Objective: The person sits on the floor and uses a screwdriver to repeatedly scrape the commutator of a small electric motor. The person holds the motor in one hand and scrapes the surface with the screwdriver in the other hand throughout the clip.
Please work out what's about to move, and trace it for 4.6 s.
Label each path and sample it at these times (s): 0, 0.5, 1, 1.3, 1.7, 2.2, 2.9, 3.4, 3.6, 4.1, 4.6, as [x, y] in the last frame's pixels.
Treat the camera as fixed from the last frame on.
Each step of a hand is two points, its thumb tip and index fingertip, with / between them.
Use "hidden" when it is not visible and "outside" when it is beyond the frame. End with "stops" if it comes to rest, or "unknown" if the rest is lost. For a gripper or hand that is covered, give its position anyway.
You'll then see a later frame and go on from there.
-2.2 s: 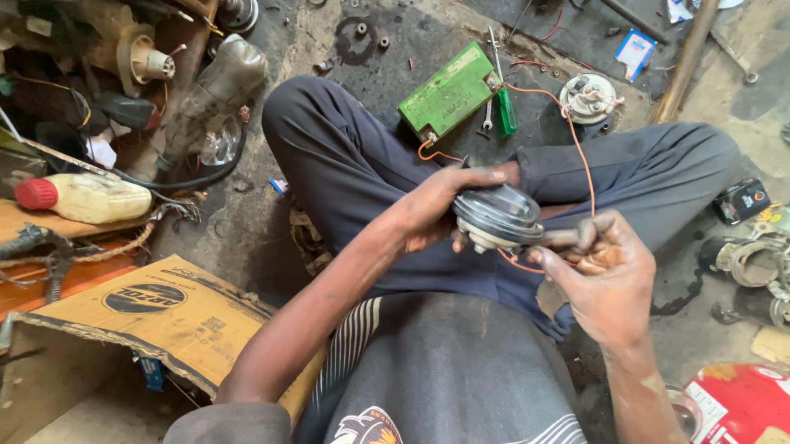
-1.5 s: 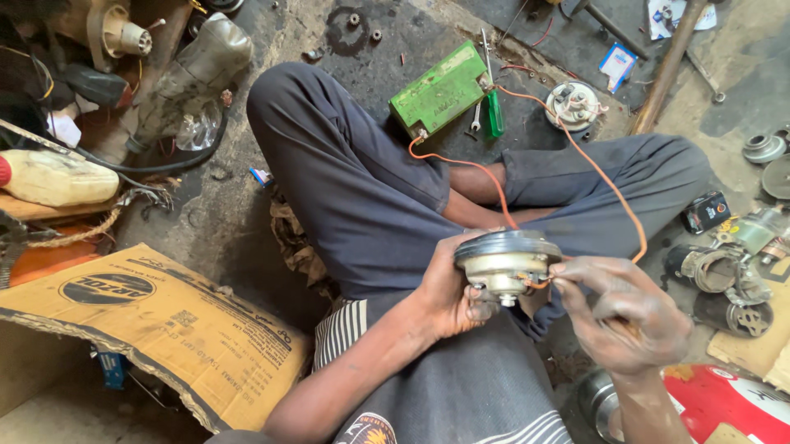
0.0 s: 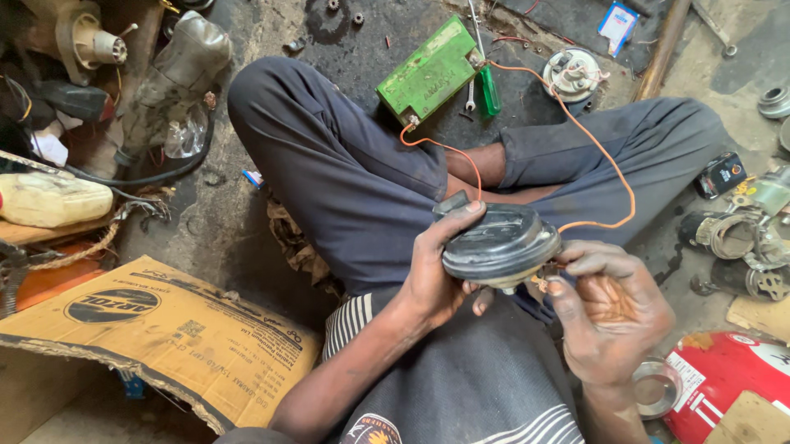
black and brass vehicle horn (motor-like unit): [499, 247] [503, 278] [503, 268] [506, 269] [489, 283] [469, 295] [469, 292] [473, 272] [480, 249] [469, 307] [456, 272]
orange test lead with a loose end: [473, 170] [471, 170] [474, 178] [482, 178] [478, 176] [484, 192] [490, 191] [484, 175] [484, 165] [488, 205] [511, 322]
left hand: [470, 204]/[504, 237] [467, 230]/[473, 228] [477, 221]/[522, 264] [480, 227]/[532, 262] [456, 237]/[461, 223] [434, 304]/[466, 229] [428, 290]/[487, 209] [474, 249]/[482, 238] [488, 263]/[496, 198] [417, 342]/[500, 344] [366, 304]/[420, 303]
right hand: [560, 281]/[579, 264] [566, 290]/[583, 279] [554, 280]/[573, 271] [557, 284]/[573, 274] [562, 291]/[546, 284] [532, 317]/[519, 313] [536, 335]/[525, 315] [504, 334]/[501, 322] [501, 291]/[488, 288] [495, 286]/[483, 308] [517, 298]/[495, 333]

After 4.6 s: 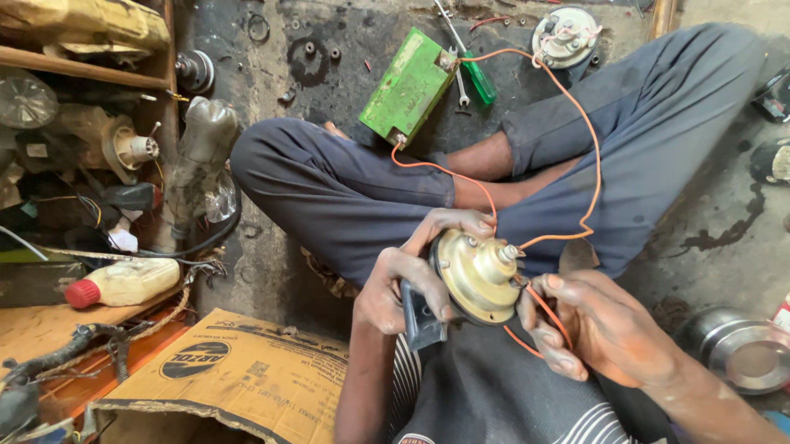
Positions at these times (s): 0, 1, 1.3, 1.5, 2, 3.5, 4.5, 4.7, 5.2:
black and brass vehicle horn (motor-like unit): [472, 279] [479, 225] [484, 193] [437, 159] [425, 126] [446, 116] [451, 91] [458, 92] [467, 101]
green-handled screwdriver: [467, 57] [467, 57] [467, 57] [467, 57] [485, 50] [491, 113] [529, 116] [528, 107] [555, 138]
orange test lead with a loose end: [549, 316] [434, 260] stops
left hand: [383, 330]/[445, 315] [424, 204]/[505, 167] [452, 164]/[510, 155] [413, 143]/[464, 125] [396, 106]/[433, 84] [434, 92]/[463, 79] [453, 79]/[469, 62] [457, 77]/[476, 61] [478, 101]/[490, 78]
right hand: [558, 286]/[541, 326] [596, 304]/[581, 294] [650, 201]/[640, 170] [641, 105]/[645, 73] [482, 66]/[502, 45] [588, 135]/[544, 99] [578, 133]/[575, 87] [599, 136]/[574, 95] [611, 160]/[589, 150]

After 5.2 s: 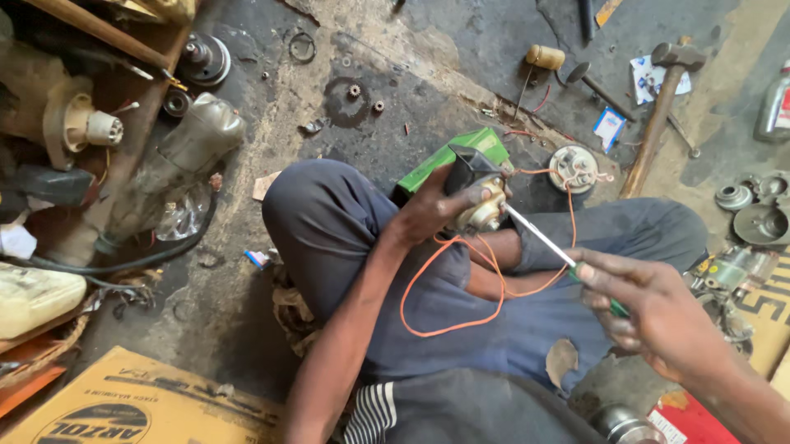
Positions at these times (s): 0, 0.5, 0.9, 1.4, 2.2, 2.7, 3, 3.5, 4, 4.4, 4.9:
black and brass vehicle horn (motor-like unit): [476, 191] [458, 179] [475, 189] [474, 191] [489, 189] [476, 188] [479, 189] [489, 193] [473, 193] [481, 192] [484, 198]
green-handled screwdriver: [567, 260] [559, 257] [555, 243] [562, 268] [577, 262] [564, 271] [571, 257] [566, 271] [551, 278] [558, 250] [562, 283]
left hand: [488, 196]/[500, 179] [461, 168]/[480, 156] [486, 189]/[499, 172] [485, 201]/[498, 177] [502, 197]/[505, 176] [488, 198]/[500, 175] [491, 189]/[501, 169] [502, 206]/[504, 192] [484, 199]/[493, 182] [493, 191]/[506, 173] [495, 213]/[507, 187]
right hand: [584, 280]/[560, 262] [550, 263]/[551, 234] [572, 278]/[562, 239] [588, 270]/[552, 262] [594, 288]/[595, 256] [573, 289]/[565, 267] [578, 281]/[578, 248] [590, 300]/[590, 264] [555, 307]/[542, 272] [569, 288]/[566, 248] [585, 306]/[564, 288]

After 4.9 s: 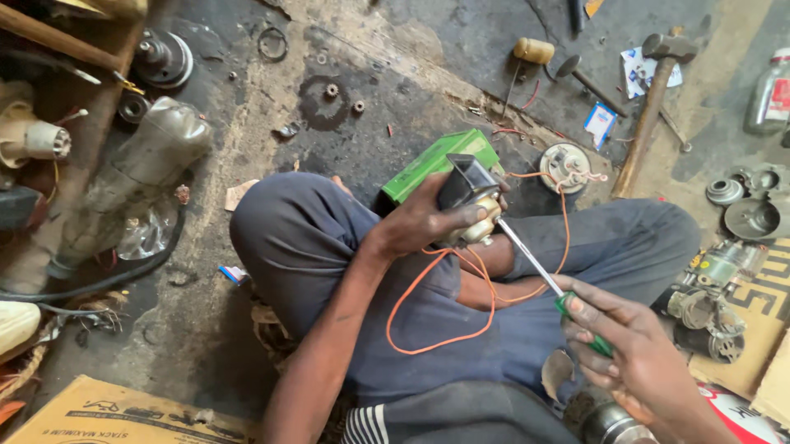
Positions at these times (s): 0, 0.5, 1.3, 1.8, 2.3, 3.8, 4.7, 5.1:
black and brass vehicle horn (motor-like unit): [473, 200] [468, 196] [474, 202] [464, 190] [471, 186] [466, 173] [468, 161] [471, 169]
green-handled screwdriver: [557, 290] [555, 274] [556, 292] [543, 267] [560, 260] [521, 270] [412, 326] [578, 320]
orange test lead with a loose end: [416, 352] [416, 352] [416, 352] [416, 352] [416, 352] [416, 352] [421, 401] [472, 404]
left hand: [485, 216]/[497, 188] [482, 205]/[493, 183] [487, 219]/[497, 192] [477, 194]/[490, 175] [482, 188]/[495, 169] [468, 161]/[486, 144] [469, 139]/[493, 143] [476, 155]/[493, 150]
right hand: [579, 308]/[556, 289] [565, 298]/[571, 269] [589, 303]/[549, 285] [560, 284]/[542, 276] [569, 291]/[571, 255] [507, 279]/[506, 275] [414, 325]/[418, 317] [545, 332]/[549, 325]

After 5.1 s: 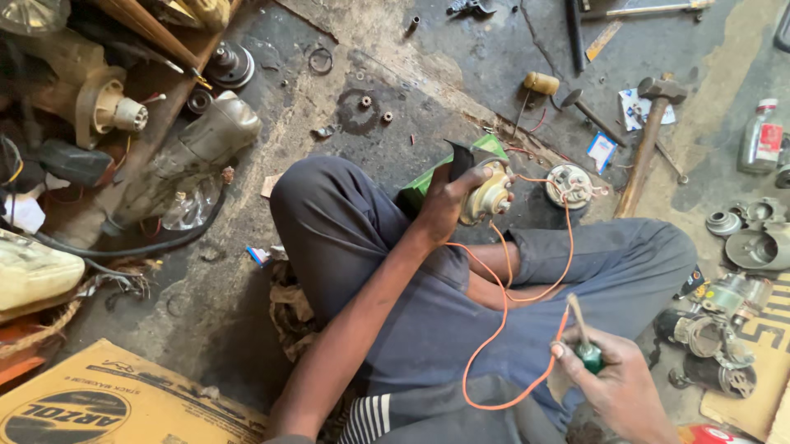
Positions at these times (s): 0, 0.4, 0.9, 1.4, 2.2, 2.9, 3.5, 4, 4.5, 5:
black and brass vehicle horn (motor-like unit): [483, 185] [485, 180] [491, 182] [485, 188] [490, 201] [490, 204] [492, 206] [484, 182] stops
green-handled screwdriver: [584, 340] [518, 319] [562, 286] [581, 242] [587, 244] [575, 279] [585, 282] [459, 303] [538, 265] [524, 259]
orange test lead with a loose end: [475, 405] [448, 389] [438, 376] [438, 376] [438, 376] [438, 376] [438, 376] [438, 376] [451, 356] [470, 375]
left hand: [487, 172]/[503, 170] [490, 168]/[505, 173] [497, 166]/[509, 175] [492, 172]/[507, 168] [503, 191]/[503, 196] [502, 207]/[498, 192] [505, 205]/[503, 199] [489, 168]/[501, 167] [483, 159]/[501, 161] [479, 163]/[499, 161]
right hand: [551, 351]/[555, 345] [488, 337]/[484, 336] [570, 318]/[574, 282] [593, 264]/[592, 236] [624, 290]/[596, 248] [598, 284]/[562, 272] [590, 306]/[590, 278] [442, 332]/[449, 322] [509, 281]/[517, 263] [499, 272]/[495, 266]

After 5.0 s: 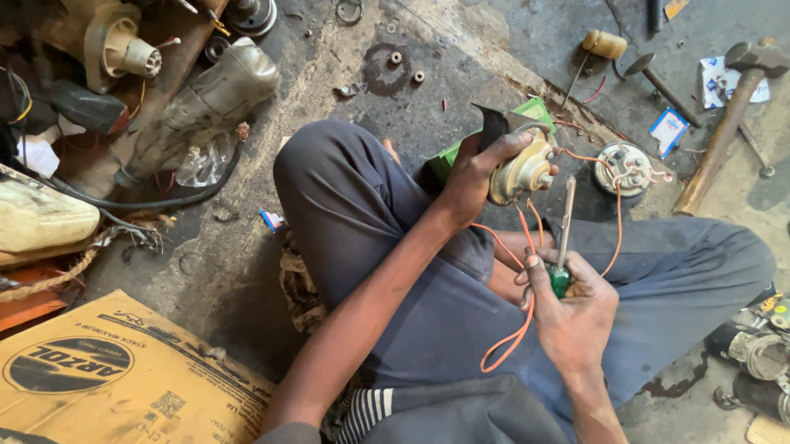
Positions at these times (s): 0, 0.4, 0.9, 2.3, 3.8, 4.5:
black and brass vehicle horn (motor-like unit): [520, 160] [517, 162] [514, 163] [513, 164] [518, 164] [523, 185]
green-handled screwdriver: [562, 249] [559, 250] [554, 253] [505, 281] [626, 218] [638, 223]
orange test lead with a loose end: [488, 369] [487, 369] [485, 369] [483, 382] [471, 352] [471, 352]
left hand: [522, 136]/[545, 135] [519, 138]/[542, 137] [515, 137]/[539, 135] [515, 137]/[538, 139] [520, 137]/[542, 143] [533, 168]/[533, 172]
right hand: [532, 261]/[528, 254] [530, 263]/[527, 254] [527, 262]/[525, 255] [508, 304]/[516, 276] [651, 260]/[650, 225] [708, 285]/[643, 223]

